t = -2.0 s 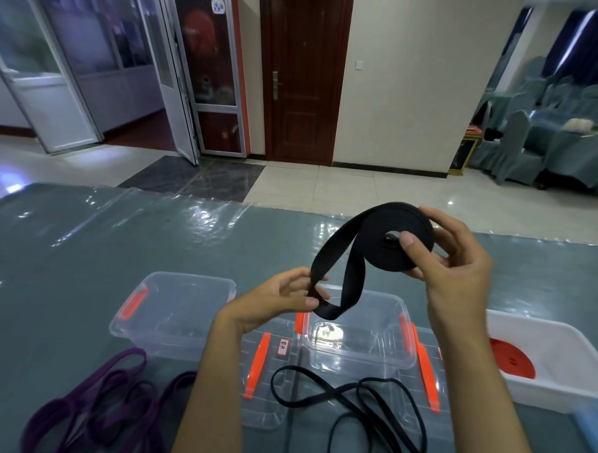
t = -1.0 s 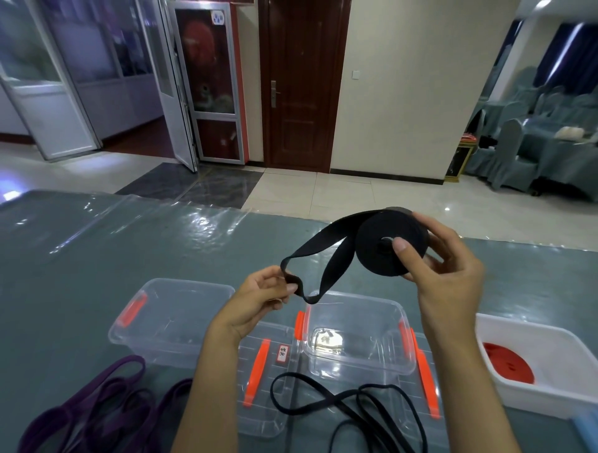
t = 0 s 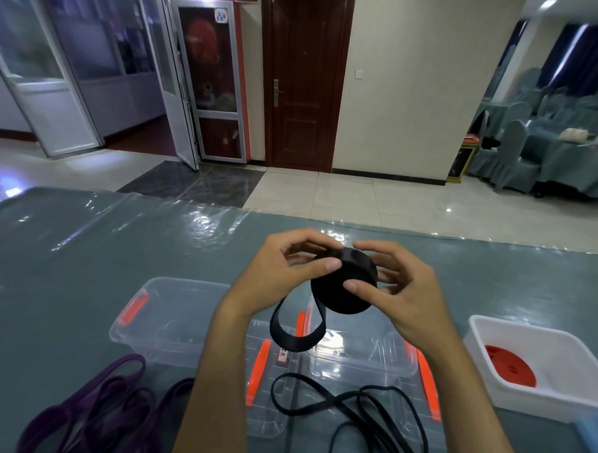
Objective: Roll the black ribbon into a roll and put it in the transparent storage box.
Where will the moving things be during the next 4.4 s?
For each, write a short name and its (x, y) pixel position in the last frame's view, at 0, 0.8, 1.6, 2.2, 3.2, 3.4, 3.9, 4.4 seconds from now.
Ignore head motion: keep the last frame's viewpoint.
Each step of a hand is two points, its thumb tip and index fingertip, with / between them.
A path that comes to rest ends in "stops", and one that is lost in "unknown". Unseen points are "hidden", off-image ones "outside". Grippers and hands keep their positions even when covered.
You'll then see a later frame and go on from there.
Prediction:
black ribbon: (343, 281) (354, 270) (350, 270) (357, 275) (354, 278) (360, 271) (372, 259) (361, 283)
left hand: (335, 261)/(340, 244) (335, 268)/(341, 234) (329, 262)/(337, 236) (330, 261)/(339, 239) (329, 255)/(332, 246) (336, 271)/(343, 239) (344, 266)/(334, 260) (341, 284)/(330, 283)
right hand: (347, 282)/(357, 243) (366, 267)/(376, 240) (370, 263)/(376, 243) (362, 266)/(379, 246) (358, 278)/(375, 247) (363, 268)/(388, 248) (376, 256)/(403, 246) (381, 276)/(386, 269)

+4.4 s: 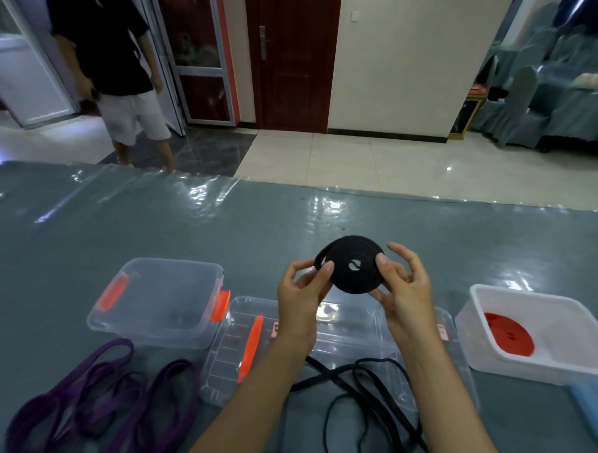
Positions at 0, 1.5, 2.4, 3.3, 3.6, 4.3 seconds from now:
black ribbon: (354, 264) (343, 314) stops
black ribbon: (363, 397) (363, 397) (356, 408) outside outside (383, 395)
left hand: (332, 265)/(320, 264) (330, 297)/(329, 296) (267, 386)/(273, 384) (309, 301)/(303, 285) (350, 305)/(344, 293) (378, 280)/(372, 268)
right hand: (377, 256)/(383, 247) (366, 303)/(366, 298) (411, 448)/(406, 446) (366, 327)/(360, 312) (355, 297)/(353, 289) (406, 269)/(403, 265)

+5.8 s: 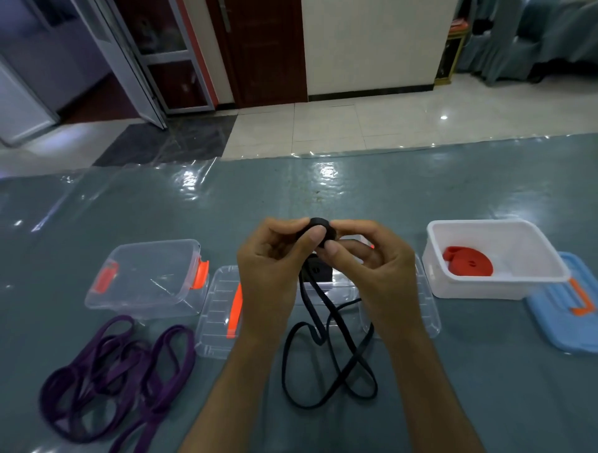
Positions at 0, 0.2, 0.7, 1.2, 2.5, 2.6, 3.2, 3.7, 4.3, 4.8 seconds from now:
black ribbon: (325, 313) (323, 317) (317, 300) (307, 271) (316, 216) (315, 211) (328, 210) (337, 199) (333, 217) (329, 207)
left hand: (315, 234)/(307, 227) (313, 239)/(308, 233) (309, 227)/(307, 207) (309, 228)/(298, 209) (309, 200)/(304, 182) (305, 204)/(303, 187) (323, 212)/(314, 197) (324, 206)/(321, 186) (320, 211)/(318, 193) (318, 216)/(317, 185)
right hand: (328, 244)/(333, 225) (327, 247)/(333, 234) (316, 236)/(327, 226) (324, 215)/(323, 191) (322, 204)/(330, 189) (319, 209)/(328, 200) (337, 198)/(347, 192) (348, 198)/(355, 177) (340, 210)/(353, 200) (340, 207)/(348, 192)

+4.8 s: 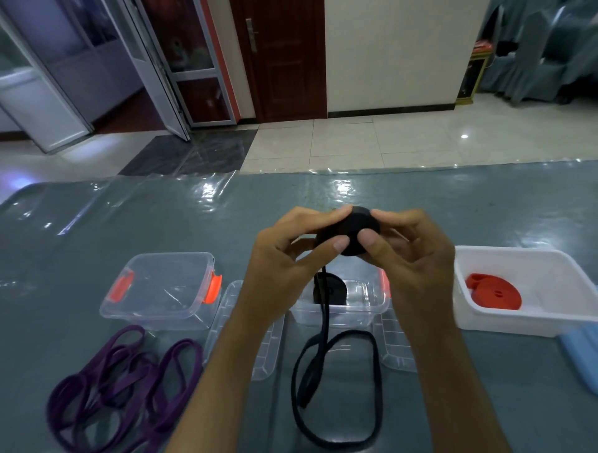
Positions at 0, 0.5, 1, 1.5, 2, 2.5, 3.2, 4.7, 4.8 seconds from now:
black ribbon: (351, 234) (347, 248) (345, 249) (344, 255) (336, 261) (344, 258) (346, 262) (342, 261) (336, 267)
left hand: (339, 242)/(340, 210) (337, 241)/(330, 224) (332, 249)/(334, 226) (329, 259)/(335, 229) (331, 251)/(323, 237) (331, 254)/(329, 235) (332, 256)/(327, 234) (322, 246)/(326, 226) (324, 249)/(326, 232)
right hand: (363, 235)/(372, 219) (356, 246)/(365, 223) (352, 243)/(359, 226) (350, 249)/(368, 242) (349, 250)/(364, 247) (350, 250)/(362, 232) (354, 252)/(375, 236) (359, 247)/(365, 228) (351, 259)/(364, 247)

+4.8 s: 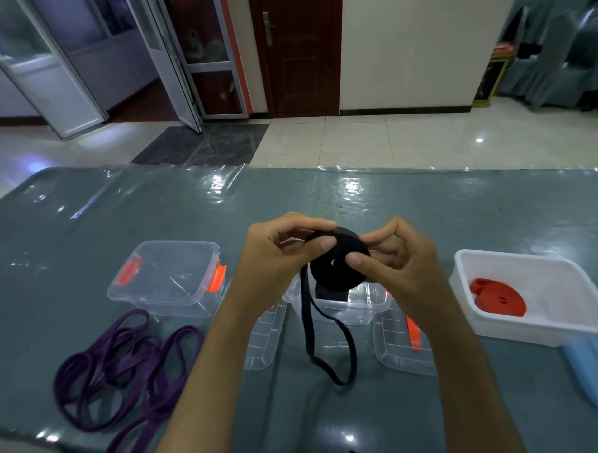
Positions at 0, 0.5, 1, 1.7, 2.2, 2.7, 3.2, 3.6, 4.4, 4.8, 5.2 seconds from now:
black ribbon: (337, 260) (344, 259) (356, 249) (343, 242) (338, 269) (343, 266) (344, 268) (344, 268) (347, 270) (338, 281) (339, 282)
left hand: (326, 242)/(330, 225) (338, 244)/(333, 214) (340, 246)/(340, 215) (318, 241)/(315, 218) (319, 251)/(319, 224) (329, 250)/(332, 226) (325, 261)/(332, 233) (328, 260)/(331, 232) (325, 261)/(328, 233) (328, 254)/(330, 239) (324, 263)/(324, 247)
right hand: (352, 252)/(366, 242) (352, 251)/(371, 230) (365, 246)/(377, 207) (362, 241)/(381, 189) (350, 254)/(365, 241) (345, 257)/(360, 224) (346, 260)/(365, 235) (357, 258)/(381, 242) (355, 265)/(370, 226) (344, 274)/(352, 237) (347, 273)/(342, 239)

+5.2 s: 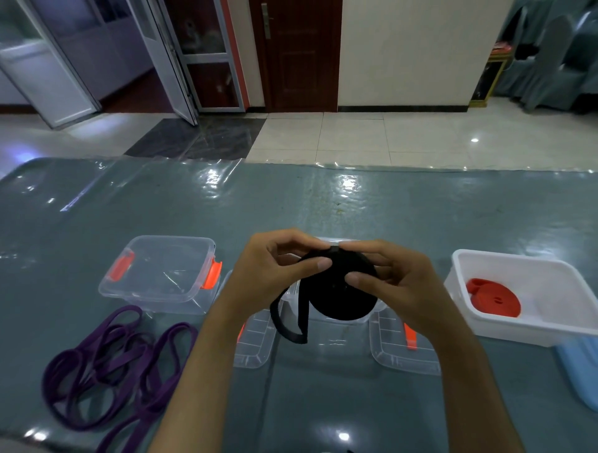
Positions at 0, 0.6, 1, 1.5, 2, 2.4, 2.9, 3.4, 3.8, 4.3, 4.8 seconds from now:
black ribbon: (340, 283) (340, 281) (346, 283) (345, 287) (337, 300) (356, 289) (381, 271) (376, 275) (347, 298) (348, 299) (367, 301)
left hand: (324, 263)/(325, 246) (326, 260)/(334, 242) (324, 270)/(330, 249) (325, 280)/(330, 246) (316, 295)/(314, 277) (306, 276)/(304, 258) (288, 268)/(288, 264) (288, 279)/(287, 256) (328, 280)/(334, 262) (325, 283)/(330, 255) (335, 283)/(334, 272)
right hand: (349, 273)/(344, 239) (351, 272)/(349, 241) (355, 273)/(357, 243) (348, 275)/(347, 244) (339, 286)/(331, 263) (351, 284)/(353, 256) (379, 260)/(388, 236) (371, 268)/(377, 242) (339, 293)/(335, 262) (350, 285)/(370, 266) (372, 285)/(393, 270)

